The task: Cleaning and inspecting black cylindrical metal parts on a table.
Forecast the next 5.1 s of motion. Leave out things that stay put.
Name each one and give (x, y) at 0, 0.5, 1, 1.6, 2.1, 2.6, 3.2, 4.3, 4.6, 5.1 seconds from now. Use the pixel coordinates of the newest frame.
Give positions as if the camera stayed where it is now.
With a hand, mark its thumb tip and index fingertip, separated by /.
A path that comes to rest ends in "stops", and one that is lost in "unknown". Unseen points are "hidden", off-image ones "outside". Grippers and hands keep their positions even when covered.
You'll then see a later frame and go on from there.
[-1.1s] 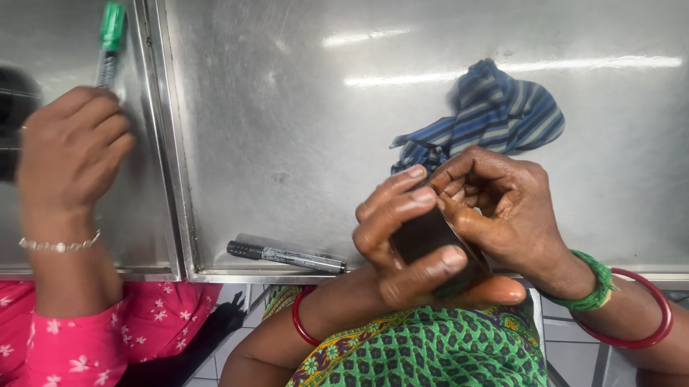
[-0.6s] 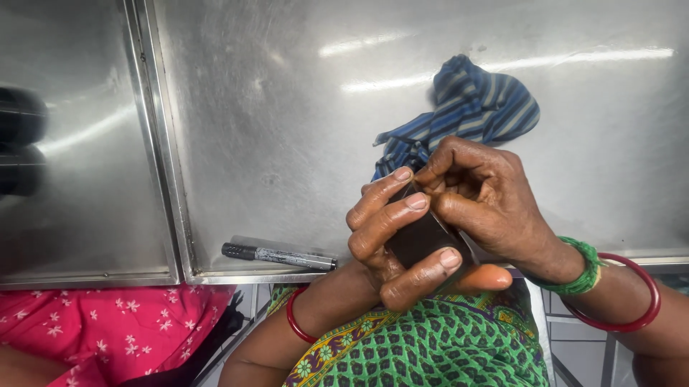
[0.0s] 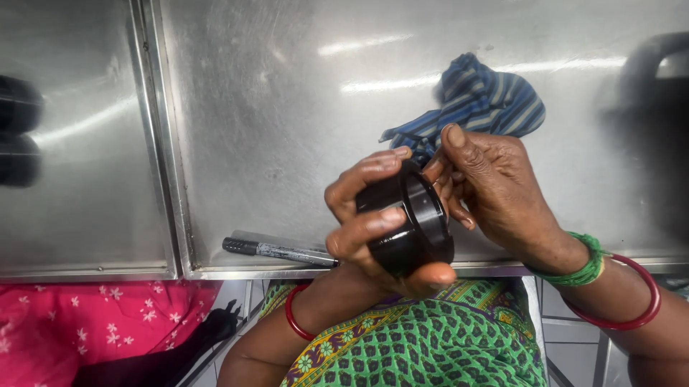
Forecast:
black cylindrical metal ring: (405, 223) (384, 218) (374, 200) (388, 273) (429, 283) (432, 270) (419, 279) (308, 190) (270, 183) (270, 183)
small thin dark blade: hidden hidden hidden hidden hidden (412, 155) (415, 149) (439, 141) (441, 137) (442, 129)
left hand: (466, 291)/(396, 222) (404, 271)/(362, 198) (322, 156)/(390, 150) (406, 287)/(436, 208) (472, 291)/(463, 243) (496, 300)/(490, 255) (488, 286)/(472, 240) (353, 180)/(326, 154) (323, 187)/(272, 146) (319, 204)/(307, 189)
right hand: (461, 137)/(437, 180) (451, 150)/(432, 180) (483, 133)/(466, 140) (483, 193)/(494, 214) (425, 217)/(440, 192) (422, 221)/(439, 199) (432, 239)/(427, 202) (457, 153)/(462, 143) (460, 152)/(464, 141) (464, 147)/(466, 134)

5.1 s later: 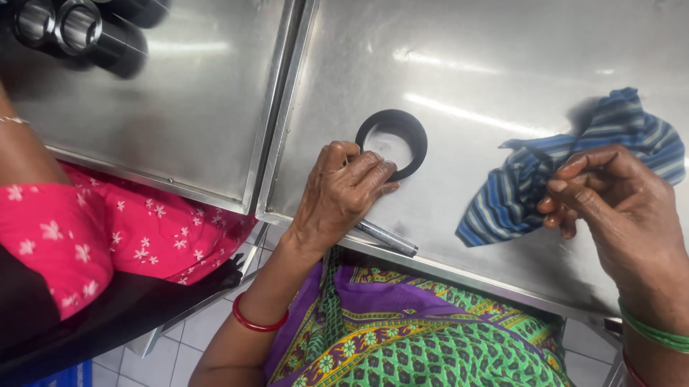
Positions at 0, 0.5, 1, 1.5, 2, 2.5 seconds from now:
black cylindrical metal ring: (391, 144) (365, 142) (227, 97) (156, 35) hidden hidden
small thin dark blade: (541, 160) (537, 158) (539, 162) (543, 164) (663, 224) outside
left hand: (394, 188)/(391, 168) (373, 162)/(365, 150) (258, 106)/(234, 101) (322, 77)/(316, 78) (393, 108)/(361, 141) (617, 181)/(615, 134)
right hand: (560, 184)/(565, 173) (558, 179)/(563, 169) (561, 180)/(563, 170) (565, 183)/(568, 171) (580, 182)/(589, 175) outside

